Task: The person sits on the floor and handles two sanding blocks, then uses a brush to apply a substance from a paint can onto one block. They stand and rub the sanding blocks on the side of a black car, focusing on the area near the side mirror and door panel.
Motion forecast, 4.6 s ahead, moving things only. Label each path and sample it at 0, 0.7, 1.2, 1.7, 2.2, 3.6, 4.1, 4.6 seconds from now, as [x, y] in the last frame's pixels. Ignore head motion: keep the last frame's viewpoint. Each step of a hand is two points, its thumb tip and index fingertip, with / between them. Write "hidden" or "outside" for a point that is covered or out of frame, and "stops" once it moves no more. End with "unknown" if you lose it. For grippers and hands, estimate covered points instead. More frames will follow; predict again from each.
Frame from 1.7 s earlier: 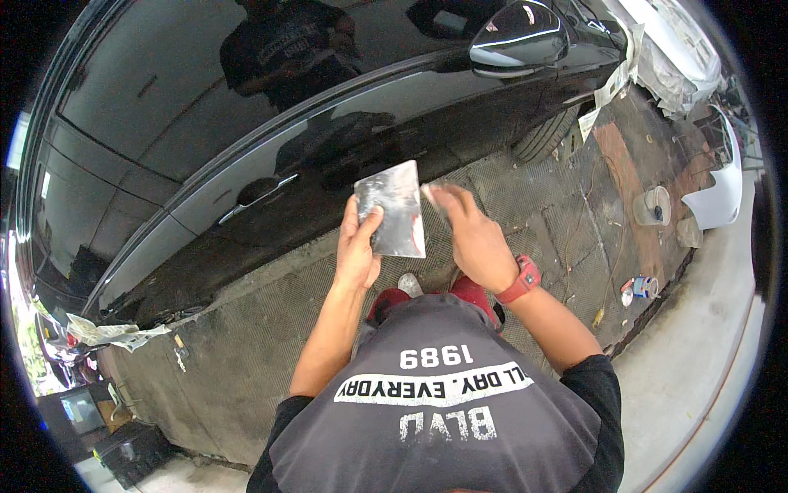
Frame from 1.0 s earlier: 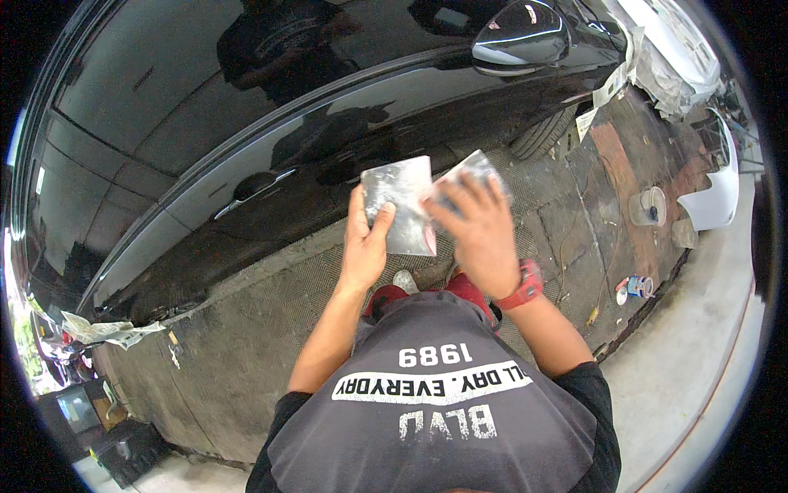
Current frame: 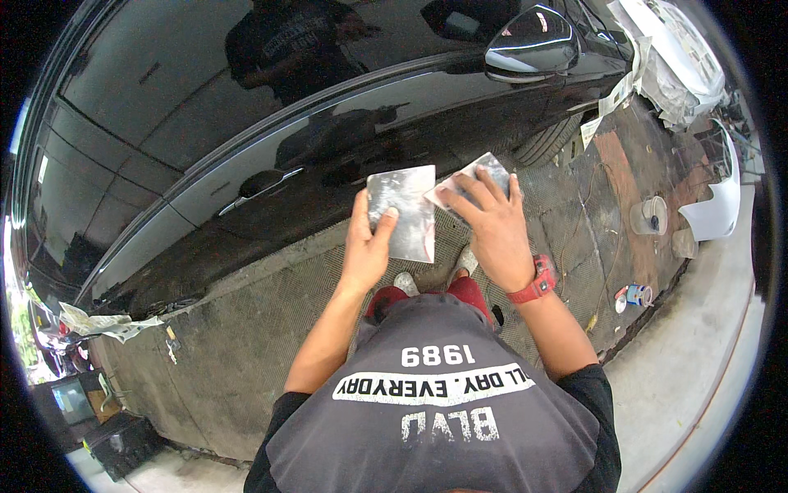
metal putty spreader: [404, 212] [406, 208] [379, 190] [423, 229] [387, 197] [486, 173] [537, 153] [534, 150]
metal putty spreader: [473, 194] [447, 202] [441, 256] [480, 199] [476, 206] [563, 192] [594, 192] [586, 194]
left hand: [392, 208]/[379, 187] [394, 205]/[392, 186] [364, 194]/[349, 177] [410, 221]/[415, 205] [375, 200]/[367, 189] [478, 170]/[466, 154] [535, 154]/[519, 134] [529, 150]/[519, 135]
right hand: [475, 217]/[446, 193] [467, 233]/[450, 193] [441, 248]/[427, 221] [493, 193]/[492, 182] [480, 218]/[484, 193] [560, 204]/[561, 175] [580, 211]/[579, 192] [580, 219]/[578, 196]

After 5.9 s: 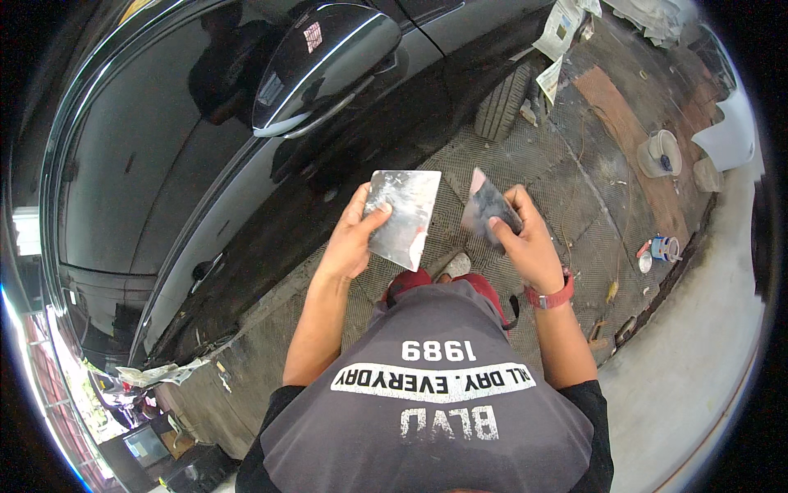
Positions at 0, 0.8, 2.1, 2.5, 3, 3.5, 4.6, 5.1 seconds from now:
metal putty spreader: [403, 216] [384, 194] [332, 172] [204, 145] [198, 129] [209, 107] stops
metal putty spreader: [490, 211] [443, 209] [433, 214] [419, 219] [329, 167] [334, 142] [338, 133] [340, 135]
left hand: [391, 207]/[392, 185] [371, 193]/[364, 175] [314, 180]/[293, 162] [189, 156]/[199, 141] [194, 121]/[201, 135] [202, 99]/[212, 112] stops
right hand: [491, 221]/[496, 207] [457, 239]/[430, 213] [441, 245]/[401, 219] [448, 217]/[437, 191] [304, 189]/[300, 166] [304, 160]/[288, 145] [307, 153]/[289, 141] [310, 152]/[291, 141]

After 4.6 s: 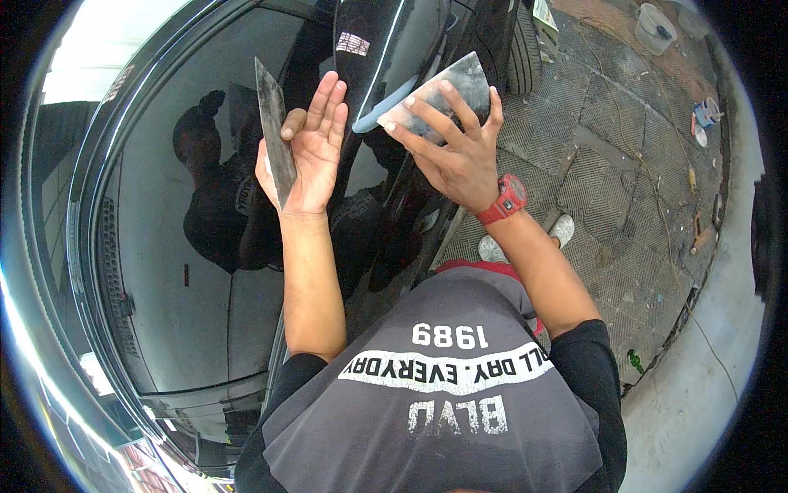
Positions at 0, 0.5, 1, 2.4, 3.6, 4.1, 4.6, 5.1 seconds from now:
metal putty spreader: [442, 107] [445, 109] [443, 107] [442, 109] [438, 133] [441, 129] [435, 128] [433, 120]
right hand: [412, 148]/[392, 136] [414, 146]/[394, 136] [414, 148]/[392, 138] [414, 148]/[391, 140] [404, 169]/[387, 141] [408, 162]/[398, 134] [404, 166]/[391, 141] [399, 157]/[388, 134]

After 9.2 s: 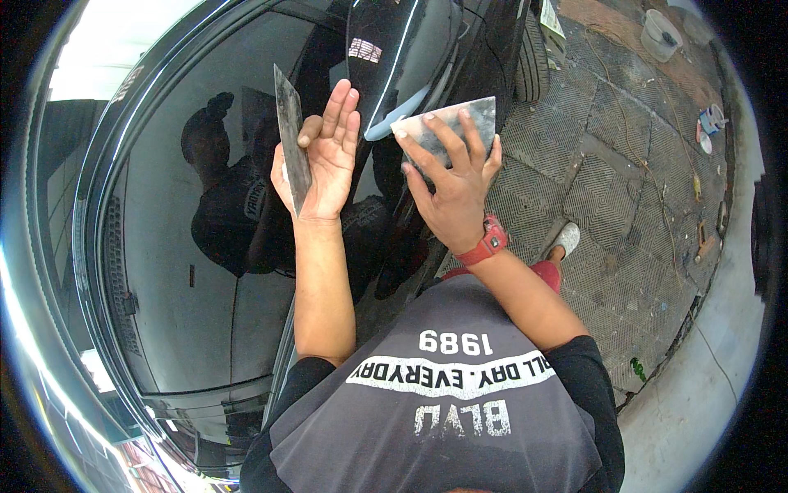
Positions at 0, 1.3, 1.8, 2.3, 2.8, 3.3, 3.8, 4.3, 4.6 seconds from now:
metal putty spreader: [447, 138] [446, 131] [455, 135] [444, 137] [445, 136] [442, 135] [449, 119] stops
right hand: [412, 168]/[400, 140] [410, 166]/[403, 143] [419, 165]/[409, 138] [409, 172]/[398, 145] [413, 168]/[407, 137] [412, 171]/[402, 145] [418, 155]/[401, 143] [420, 152]/[403, 142] [424, 157]/[404, 145]

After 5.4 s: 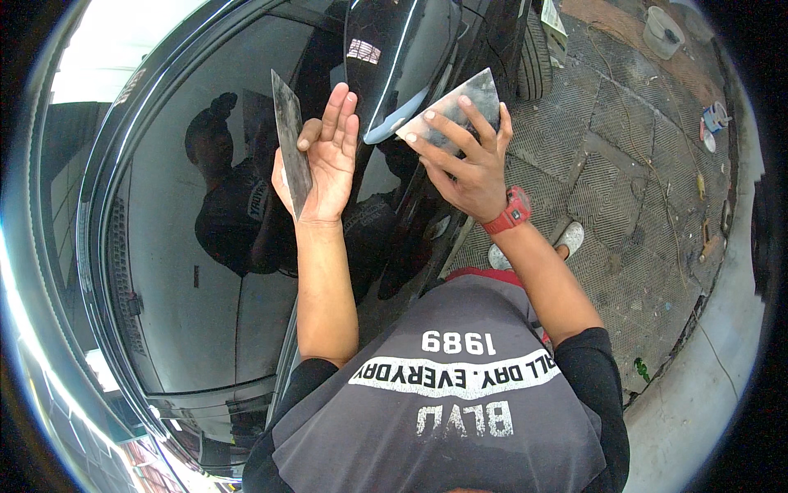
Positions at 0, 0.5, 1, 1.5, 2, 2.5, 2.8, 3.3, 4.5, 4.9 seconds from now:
metal putty spreader: [291, 144] [290, 143] [293, 141] [308, 168] [328, 203] [562, 120] [599, 90] [646, 50] hidden hidden
metal putty spreader: [453, 118] [456, 120] [452, 133] [448, 135] [531, 175] [615, 156] [660, 135] [681, 113] hidden hidden
right hand: [426, 159]/[409, 145] [429, 160]/[413, 140] [420, 169]/[404, 140] [421, 169]/[414, 136] [549, 175]/[533, 154] [618, 191]/[596, 164] [669, 167]/[657, 135] [693, 134]/[684, 106] unknown

